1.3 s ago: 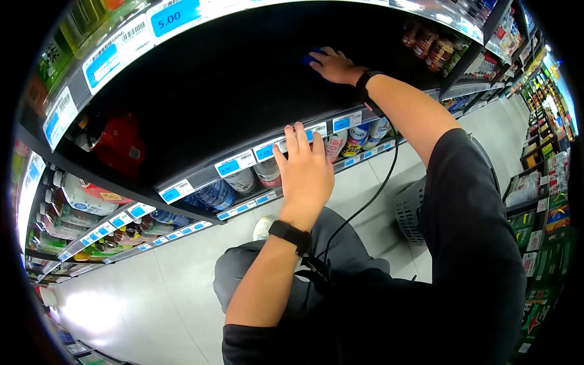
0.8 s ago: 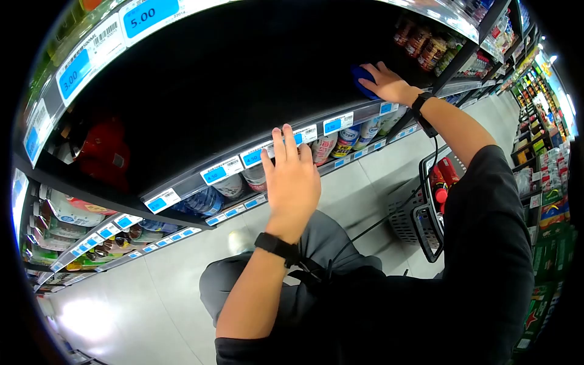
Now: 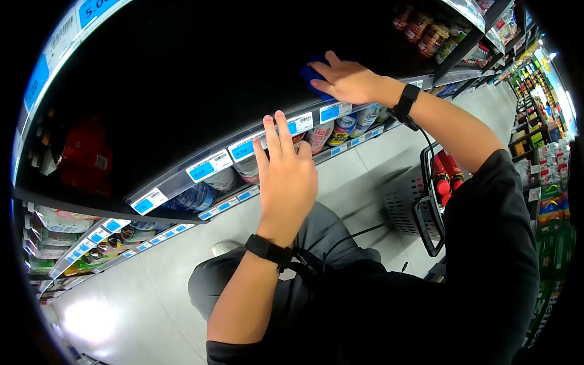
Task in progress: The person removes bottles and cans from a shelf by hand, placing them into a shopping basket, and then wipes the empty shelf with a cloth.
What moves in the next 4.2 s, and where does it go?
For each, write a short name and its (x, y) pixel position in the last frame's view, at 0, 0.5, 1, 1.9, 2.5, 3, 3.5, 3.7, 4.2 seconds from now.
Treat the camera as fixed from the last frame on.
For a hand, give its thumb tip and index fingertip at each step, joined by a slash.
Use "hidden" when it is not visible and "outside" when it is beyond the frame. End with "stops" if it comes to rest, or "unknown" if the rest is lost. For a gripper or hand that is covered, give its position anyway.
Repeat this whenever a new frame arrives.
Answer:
blue cloth: (316, 76) (259, 92) (215, 114) (258, 48) (327, 38) (197, 82) (193, 82) (312, 31) (322, 45)
left hand: (303, 157)/(296, 142) (290, 157)/(277, 134) (283, 173)/(270, 146) (294, 173)/(280, 151) (260, 200)/(248, 174) (276, 199)/(265, 171) (280, 174)/(270, 156) (272, 178)/(263, 160) (244, 170)/(231, 151)
right hand: (319, 80)/(317, 61) (261, 103)/(259, 82) (213, 124)/(220, 104) (256, 45)/(254, 29) (321, 36)/(326, 23) (192, 95)/(190, 74) (197, 82)/(185, 73) (310, 25)/(303, 12) (319, 47)/(315, 31)

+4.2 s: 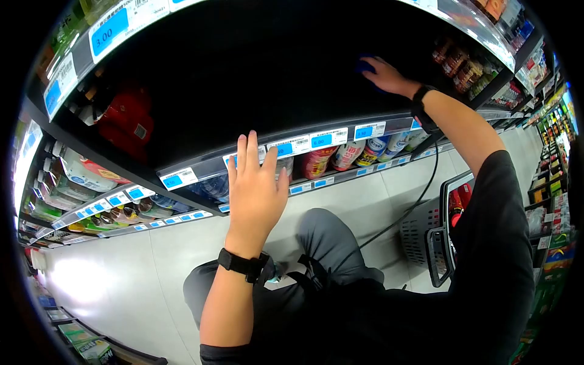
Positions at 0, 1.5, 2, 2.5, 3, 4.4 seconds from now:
blue cloth: (366, 68) (298, 66) (306, 84) (347, 73) (300, 58) (202, 68)
left hand: (279, 167)/(271, 147) (290, 169)/(280, 152) (292, 168)/(280, 152) (291, 168)/(279, 154) (287, 174)/(277, 159) (212, 205)/(200, 185)
right hand: (363, 69)/(361, 54) (287, 64)/(282, 54) (300, 85)/(295, 80) (337, 65)/(342, 49) (288, 52)/(291, 40) (192, 68)/(195, 59)

